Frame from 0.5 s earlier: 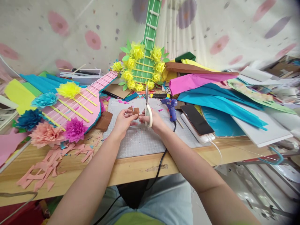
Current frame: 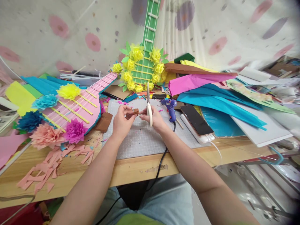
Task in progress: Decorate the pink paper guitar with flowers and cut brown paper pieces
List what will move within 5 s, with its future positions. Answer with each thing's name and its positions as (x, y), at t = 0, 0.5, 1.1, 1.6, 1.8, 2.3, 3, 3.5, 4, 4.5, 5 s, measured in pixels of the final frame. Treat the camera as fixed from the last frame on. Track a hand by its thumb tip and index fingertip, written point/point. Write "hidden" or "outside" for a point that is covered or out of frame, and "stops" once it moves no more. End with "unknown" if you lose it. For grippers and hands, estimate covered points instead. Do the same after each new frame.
white-handled scissors: (149, 106) (148, 106) (149, 106) (148, 106) (149, 106) (145, 109) (135, 118) (135, 118) (141, 120) (143, 119) (144, 119)
small brown paper piece: (132, 114) (134, 114) (134, 114) (133, 114) (133, 114) (128, 111) (127, 110) (127, 110) (127, 111) stops
left hand: (137, 115)/(131, 111) (137, 116)/(134, 110) (138, 116)/(135, 110) (139, 114)/(131, 108) (139, 114)/(131, 108) (128, 109)/(121, 109) (126, 109)/(121, 111) (126, 109)/(120, 111) (128, 110)/(119, 110) (129, 112)/(119, 111) (130, 114)/(121, 112)
right hand: (139, 116)/(146, 111) (138, 116)/(144, 111) (138, 115)/(145, 111) (136, 117)/(144, 111) (138, 116)/(144, 111) (138, 117)/(146, 113) (128, 127)/(137, 121) (129, 127)/(138, 124) (135, 126)/(142, 124) (139, 125)/(146, 125) (141, 126)/(147, 126)

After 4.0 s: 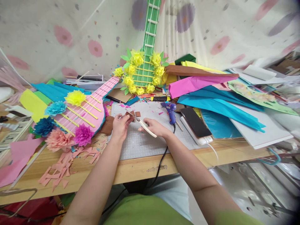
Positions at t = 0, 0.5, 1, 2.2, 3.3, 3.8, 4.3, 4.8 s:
white-handled scissors: (142, 124) (144, 123) (146, 124) (145, 124) (150, 112) (148, 111) (138, 122) (138, 122)
small brown paper piece: (130, 116) (130, 117) (130, 118) (131, 118) (138, 119) (132, 117) stops
left hand: (130, 115)/(122, 115) (132, 117)/(122, 116) (132, 118)/(123, 116) (133, 120)/(126, 117) (139, 118)/(133, 117) (133, 116)/(125, 118) (129, 114)/(123, 116) (130, 115)/(124, 117)
right hand: (137, 130)/(144, 128) (141, 129)/(148, 128) (143, 130)/(149, 129) (142, 131)/(148, 129) (140, 117)/(147, 115) (140, 118)/(146, 117) (134, 130)/(140, 124) (134, 130)/(141, 124)

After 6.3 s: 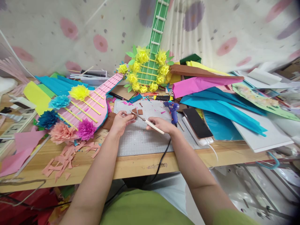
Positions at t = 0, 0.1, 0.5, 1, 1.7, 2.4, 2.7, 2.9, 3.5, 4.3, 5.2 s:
white-handled scissors: (147, 122) (147, 122) (151, 120) (153, 110) (153, 109) (153, 110) (151, 113) (148, 118) (144, 120) stops
small brown paper piece: (133, 116) (133, 116) (133, 117) (141, 117) (141, 117) (141, 117) (138, 115) (134, 114) stops
left hand: (134, 116)/(126, 113) (134, 116)/(126, 114) (136, 117)/(127, 115) (141, 117)/(133, 115) (143, 117)/(133, 115) (143, 116)/(132, 113) (139, 116)/(129, 112) (136, 115)/(125, 111) stops
right hand: (144, 129)/(150, 127) (144, 129)/(150, 127) (146, 126)/(153, 125) (141, 119)/(147, 114) (142, 117)/(148, 114) (142, 117)/(149, 114) (143, 119)/(150, 115) (145, 124)/(152, 119) (143, 127)/(149, 123) (144, 124)/(152, 122) (144, 124)/(151, 123)

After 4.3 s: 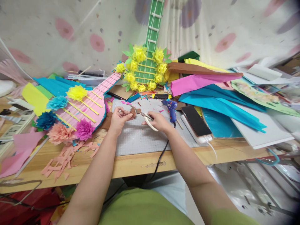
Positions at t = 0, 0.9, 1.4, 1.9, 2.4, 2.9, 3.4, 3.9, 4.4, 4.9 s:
white-handled scissors: (146, 118) (145, 119) (146, 112) (151, 109) (145, 113) (144, 114) (143, 117) (140, 117) (136, 120) (136, 120)
small brown paper piece: (132, 113) (132, 113) (132, 113) (138, 115) (140, 123) (141, 125) (140, 127) (127, 111) (128, 114) (128, 114)
left hand: (133, 114)/(123, 111) (133, 114)/(123, 111) (132, 113)/(125, 114) (136, 114)/(131, 114) (142, 122)/(135, 119) (141, 125)/(135, 121) (142, 129)/(137, 123) (126, 109)/(121, 113) (126, 112)/(124, 110) (126, 112)/(125, 111)
right hand: (142, 123)/(150, 121) (142, 123)/(149, 122) (137, 118)/(143, 117) (140, 117)/(146, 113) (140, 125)/(143, 119) (142, 127)/(143, 121) (143, 129)/(142, 123) (140, 122)/(143, 117) (136, 124)/(140, 119) (136, 124)/(140, 120)

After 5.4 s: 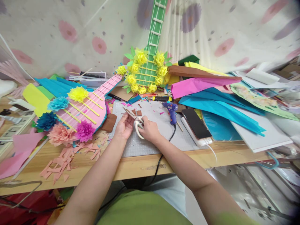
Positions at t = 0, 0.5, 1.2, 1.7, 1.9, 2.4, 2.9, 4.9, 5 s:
white-handled scissors: (137, 122) (140, 119) (139, 121) (145, 115) (146, 115) (146, 120) (153, 111) (149, 113) (149, 113)
small brown paper piece: (129, 116) (128, 113) (130, 115) (130, 112) (131, 113) (132, 116) (133, 116) hidden (101, 106)
left hand: (127, 114)/(127, 112) (128, 112)/(122, 115) (130, 113)/(123, 115) (131, 112)/(122, 114) (132, 114)/(122, 114) (133, 116)/(124, 114) (134, 116)/(125, 115) unknown
right hand: (137, 125)/(140, 122) (139, 123)/(142, 122) (137, 125)/(142, 122) (142, 119)/(146, 119) (142, 119)/(147, 118) (144, 125)/(148, 120) (148, 113)/(153, 115) (145, 115)/(151, 117) (145, 116)/(150, 117)

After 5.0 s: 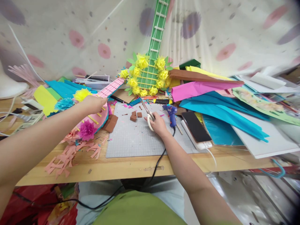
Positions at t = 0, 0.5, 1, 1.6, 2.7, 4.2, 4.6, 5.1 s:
white-handled scissors: (149, 115) (151, 114) (152, 113) (151, 114) (150, 113) (142, 118) (139, 122) (139, 122)
brown paper offcut: (133, 118) (133, 118) (133, 118) (132, 118) (139, 120) (128, 112) (131, 115) (131, 115)
left hand: (101, 110)/(102, 105) (104, 97)/(104, 98) (131, 110)/(129, 111) (131, 120)/(133, 119) (142, 121)/(140, 121) (131, 112)/(131, 114) stops
right hand: (145, 117)/(150, 119) (148, 115)/(152, 118) (149, 114)/(153, 117) (148, 115)/(153, 117) (140, 121)/(146, 117) (138, 126)/(143, 121) (135, 130)/(141, 125) (134, 129)/(142, 126)

